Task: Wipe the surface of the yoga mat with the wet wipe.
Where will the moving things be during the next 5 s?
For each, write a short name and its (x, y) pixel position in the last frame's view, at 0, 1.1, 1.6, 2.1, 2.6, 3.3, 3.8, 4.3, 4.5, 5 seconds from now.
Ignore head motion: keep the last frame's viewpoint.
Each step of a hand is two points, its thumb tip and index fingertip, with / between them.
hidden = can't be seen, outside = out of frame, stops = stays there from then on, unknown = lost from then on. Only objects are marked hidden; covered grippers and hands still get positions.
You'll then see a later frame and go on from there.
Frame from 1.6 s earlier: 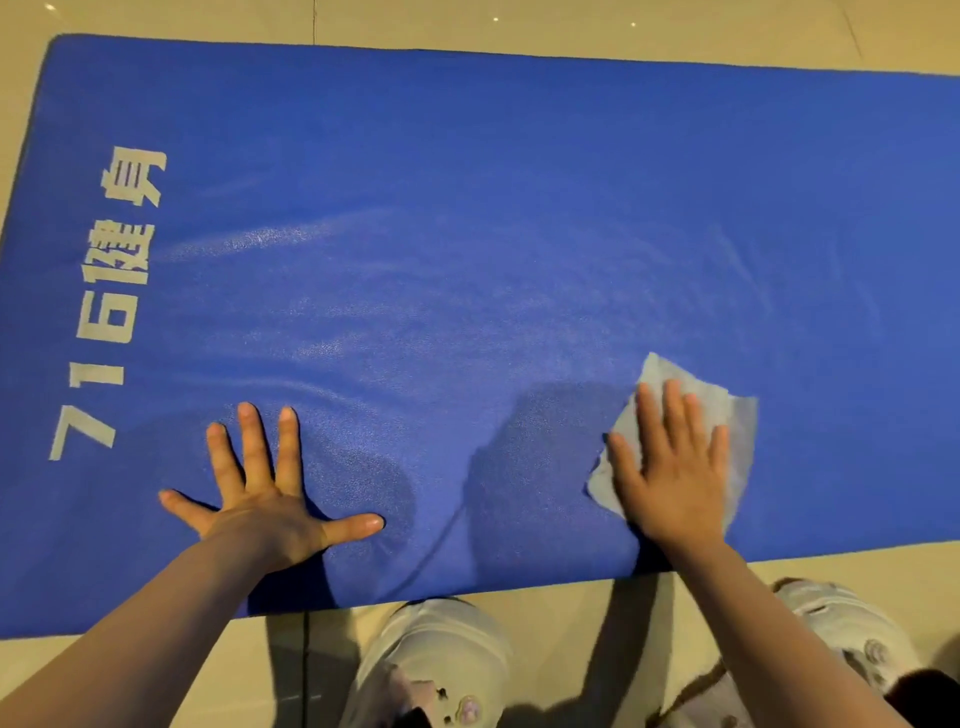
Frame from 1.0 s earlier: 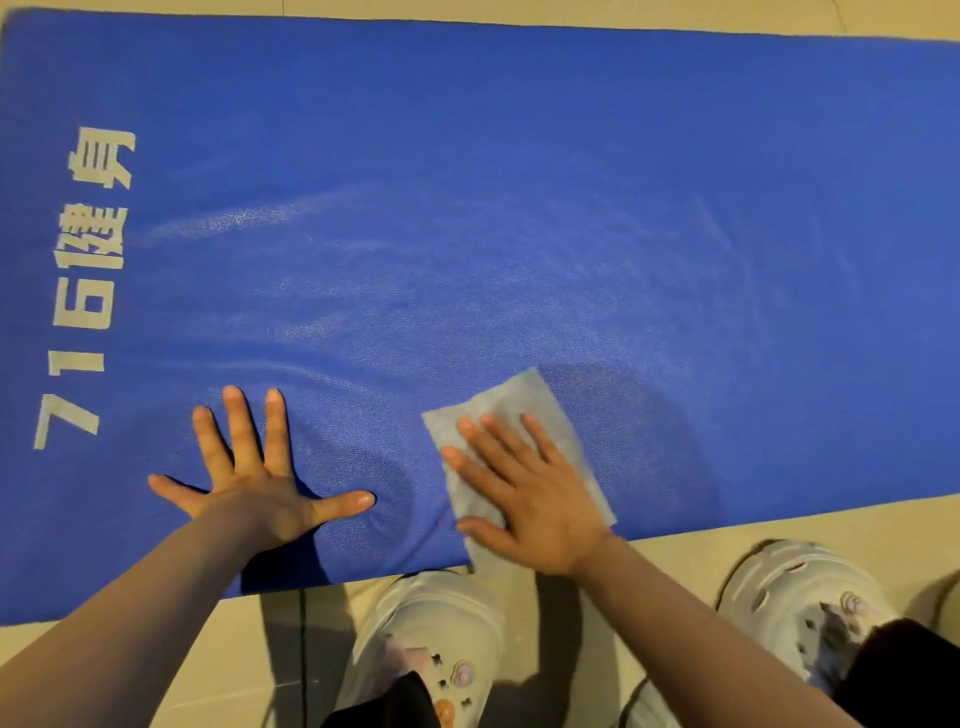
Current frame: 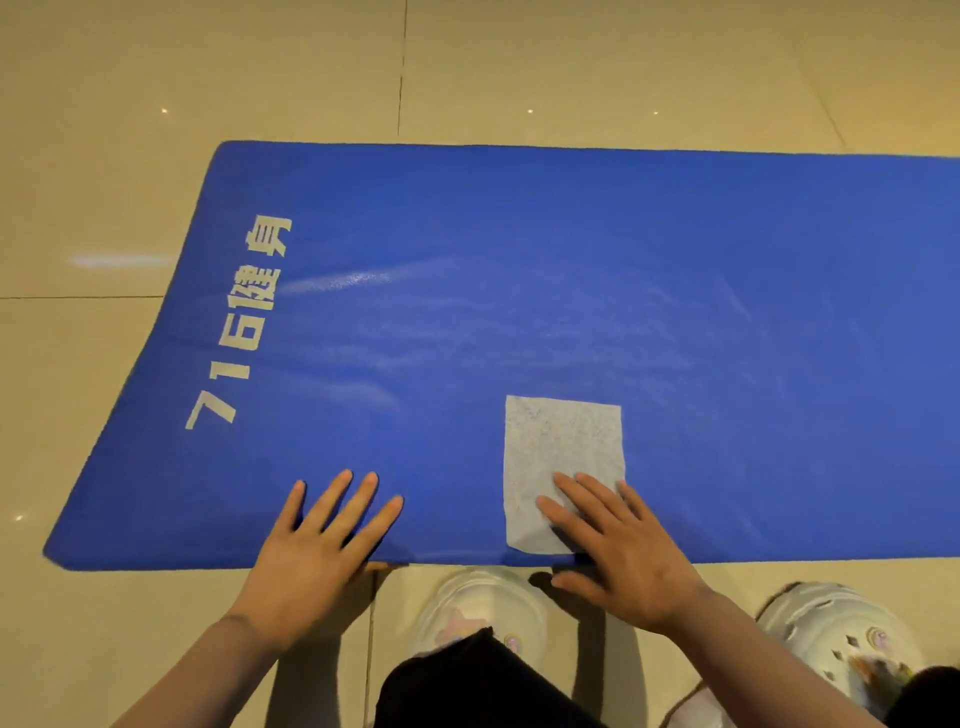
white wet wipe: (564, 471) (779, 306) outside (923, 418) (784, 418) outside (667, 236) (522, 406) (522, 435) (714, 442)
blue yoga mat: (578, 353) (726, 216) (752, 108) (796, 306) (626, 328) stops
left hand: (381, 545)/(397, 475) (102, 268)/(23, 165) (363, 474)/(332, 294) (595, 509)/(561, 448) (506, 441)/(515, 378) unknown
right hand: (547, 573)/(543, 505) (800, 384)/(793, 315) outside (912, 490)/(913, 465) (843, 359)/(840, 405) unknown

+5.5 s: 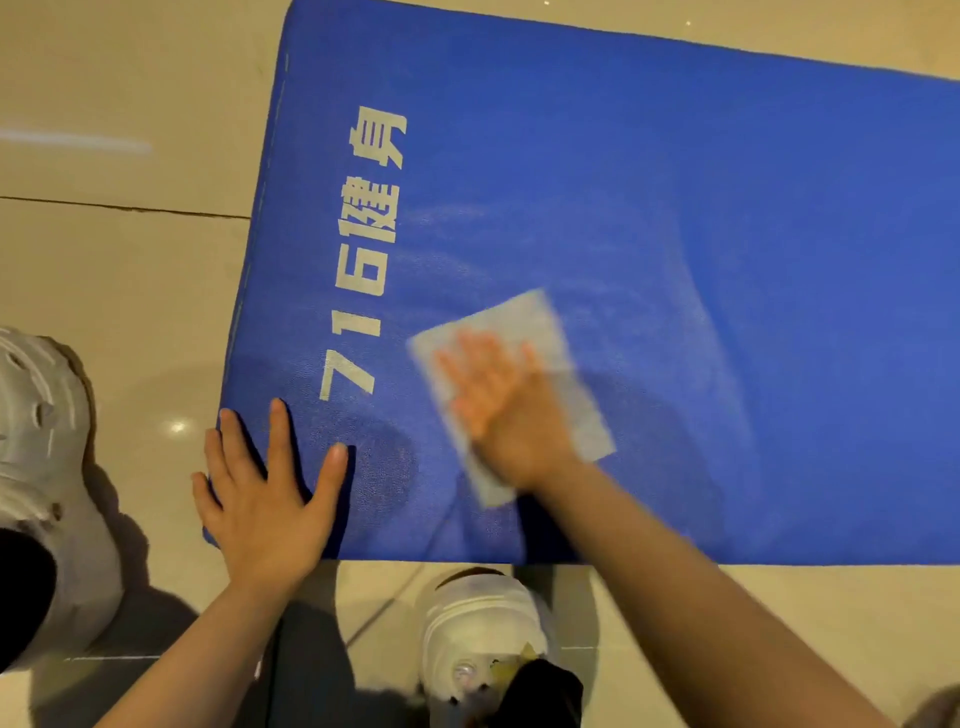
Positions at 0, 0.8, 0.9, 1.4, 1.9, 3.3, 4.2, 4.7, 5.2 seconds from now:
white wet wipe: (510, 395) (606, 316) (719, 331) (507, 455) (581, 469) (381, 376) (324, 311) (475, 326) (451, 264)
left hand: (342, 450)/(278, 401) (385, 518)/(268, 390) (387, 517)/(269, 389) (393, 499)/(296, 408) (392, 508)/(280, 401) (428, 394)/(425, 347) (376, 341)/(341, 298) (497, 371)/(500, 327) (485, 286)/(487, 242)
right hand: (464, 404)/(453, 361) (548, 298)/(563, 254) (669, 309)/(702, 275) (458, 460)/(455, 410) (525, 450)/(543, 410) (623, 443)/(642, 403) stops

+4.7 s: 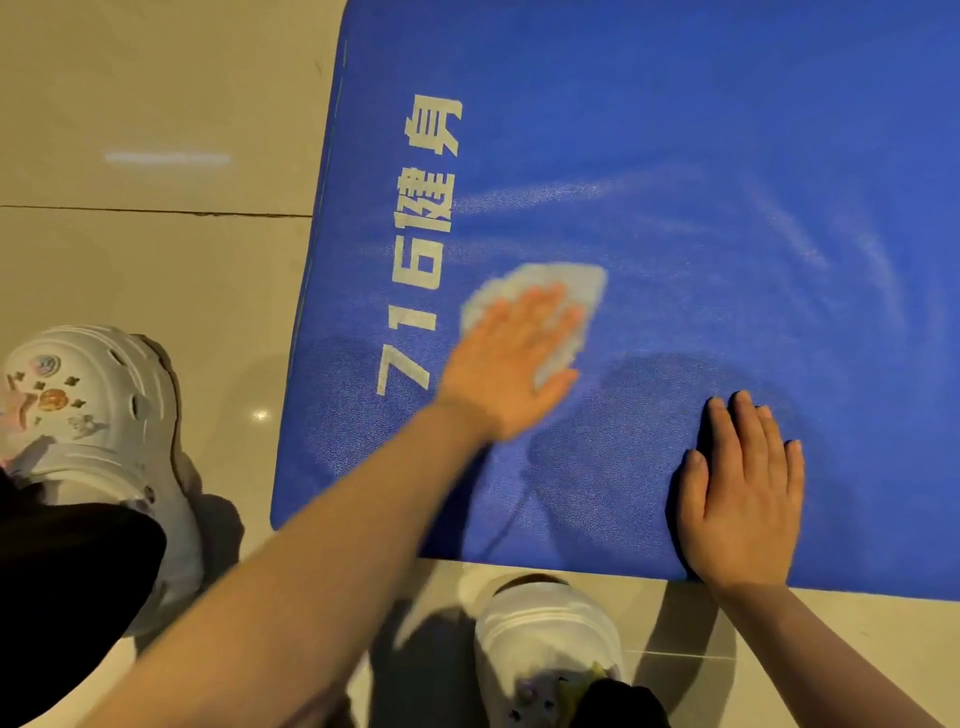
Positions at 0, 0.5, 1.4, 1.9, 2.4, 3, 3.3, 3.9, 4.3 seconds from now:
white wet wipe: (534, 318) (508, 253) (356, 292) (391, 334) (579, 450) (806, 426) (894, 497) (912, 461) (617, 464)
left hand: (558, 366)/(561, 318) (545, 274)/(548, 227) (415, 301)/(372, 275) (461, 367)/(438, 316) (639, 510)/(617, 440) (425, 440)/(401, 396) stops
right hand: (702, 448)/(724, 403) (702, 448)/(723, 403) (702, 449)/(723, 404) (702, 449)/(721, 405) (740, 434)/(731, 399) (718, 387)/(759, 344) (835, 427)/(897, 426) (845, 407)/(892, 406) (537, 456)/(587, 397)

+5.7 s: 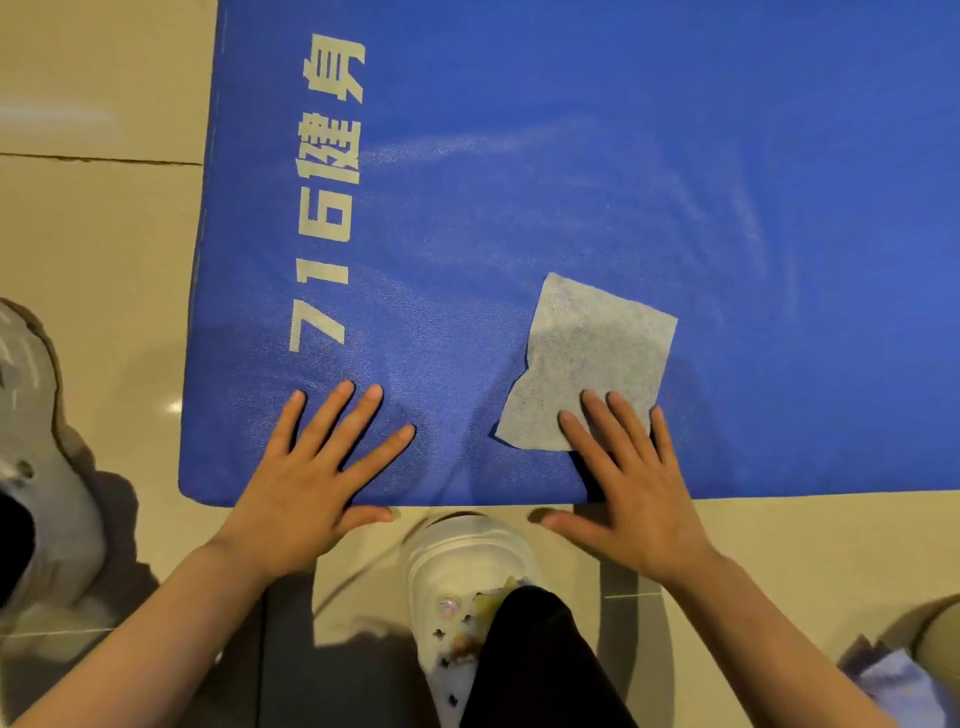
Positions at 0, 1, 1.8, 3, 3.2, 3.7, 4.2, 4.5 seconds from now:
white wet wipe: (588, 368) (787, 429) (616, 448) (456, 284) (741, 309) (477, 384) (673, 428) (623, 473)
blue yoga mat: (593, 240) (874, 288) (608, 296) stops
left hand: (396, 502)/(402, 420) (400, 648)/(453, 461) (381, 519)/(365, 497) (362, 391)/(327, 346) (363, 392)/(328, 347) (349, 390)/(329, 345) stops
right hand: (544, 501)/(564, 412) (925, 675)/(775, 530) (602, 443)/(637, 403) (411, 285)/(429, 233) (697, 278)/(749, 252) (431, 387)/(454, 327) (643, 401)/(691, 394) (571, 447)/(617, 417)

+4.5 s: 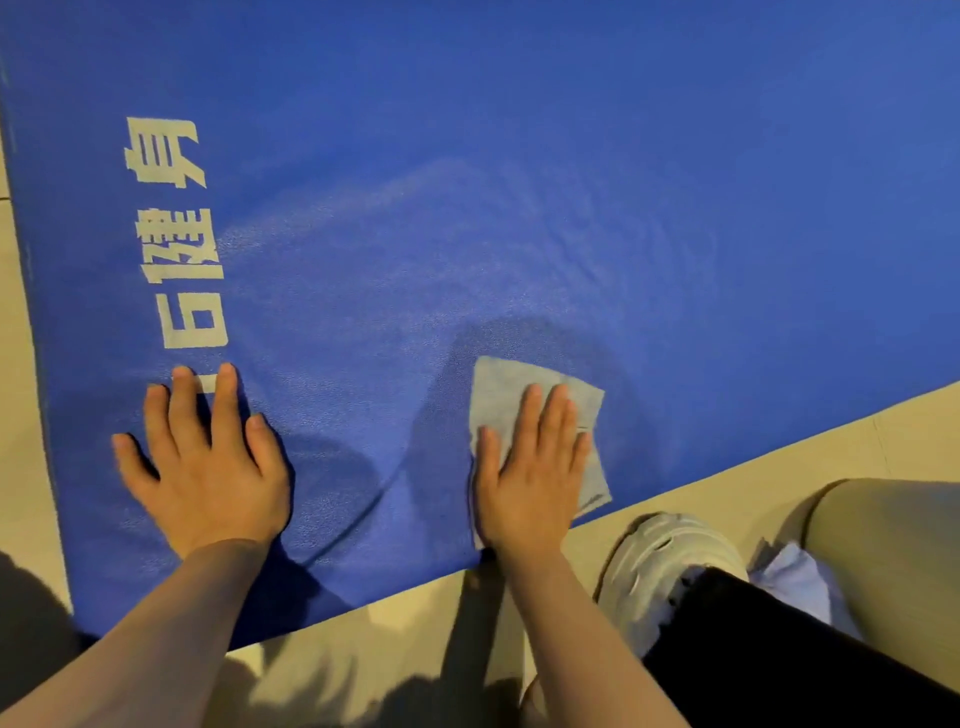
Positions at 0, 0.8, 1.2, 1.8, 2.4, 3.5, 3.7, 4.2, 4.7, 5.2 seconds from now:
white wet wipe: (537, 444) (432, 423) (517, 434) (503, 415) (443, 177) (521, 36) (575, 55) (508, 105) (340, 163) (673, 207)
left hand: (245, 419)/(211, 373) (253, 424)/(230, 366) (313, 528)/(293, 457) (241, 351)/(189, 316) (240, 274)/(175, 260) (235, 278)/(169, 255) (235, 274)/(171, 250) (238, 278)/(173, 254) (235, 273)/(170, 253) (231, 272)/(169, 251)
right hand: (483, 430)/(524, 393) (387, 438)/(407, 375) (484, 469)/(501, 401) (450, 384)/(464, 360) (395, 142)/(439, 128) (468, 14)/outside (539, 20)/(590, 22) (444, 96)/(472, 62) (280, 146)/(312, 109) (640, 166)/(688, 174)

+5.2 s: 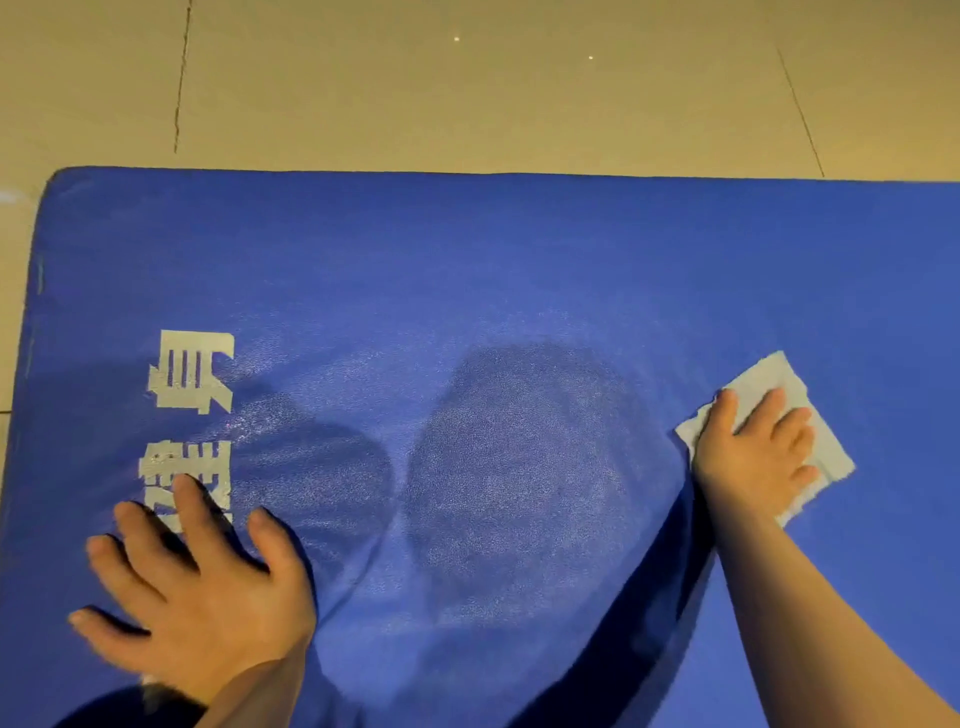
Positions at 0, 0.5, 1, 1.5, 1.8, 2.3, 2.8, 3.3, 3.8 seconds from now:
white wet wipe: (766, 438) (522, 440) (496, 520) (819, 675) outside outside (477, 688) (550, 646) outside
left hand: (243, 519)/(176, 489) (254, 518)/(178, 485) (249, 522)/(175, 487) (252, 521)/(176, 483) (251, 518)/(172, 482) (249, 518)/(172, 479) (250, 517)/(173, 480) (252, 512)/(178, 475) outside
right hand: (729, 391)/(781, 396) (463, 449)/(483, 382) (424, 507)/(480, 448) (783, 614)/(840, 617) (444, 713)/(492, 644) (751, 715)/(795, 716) (400, 706)/(449, 609) (491, 624)/(533, 565) outside

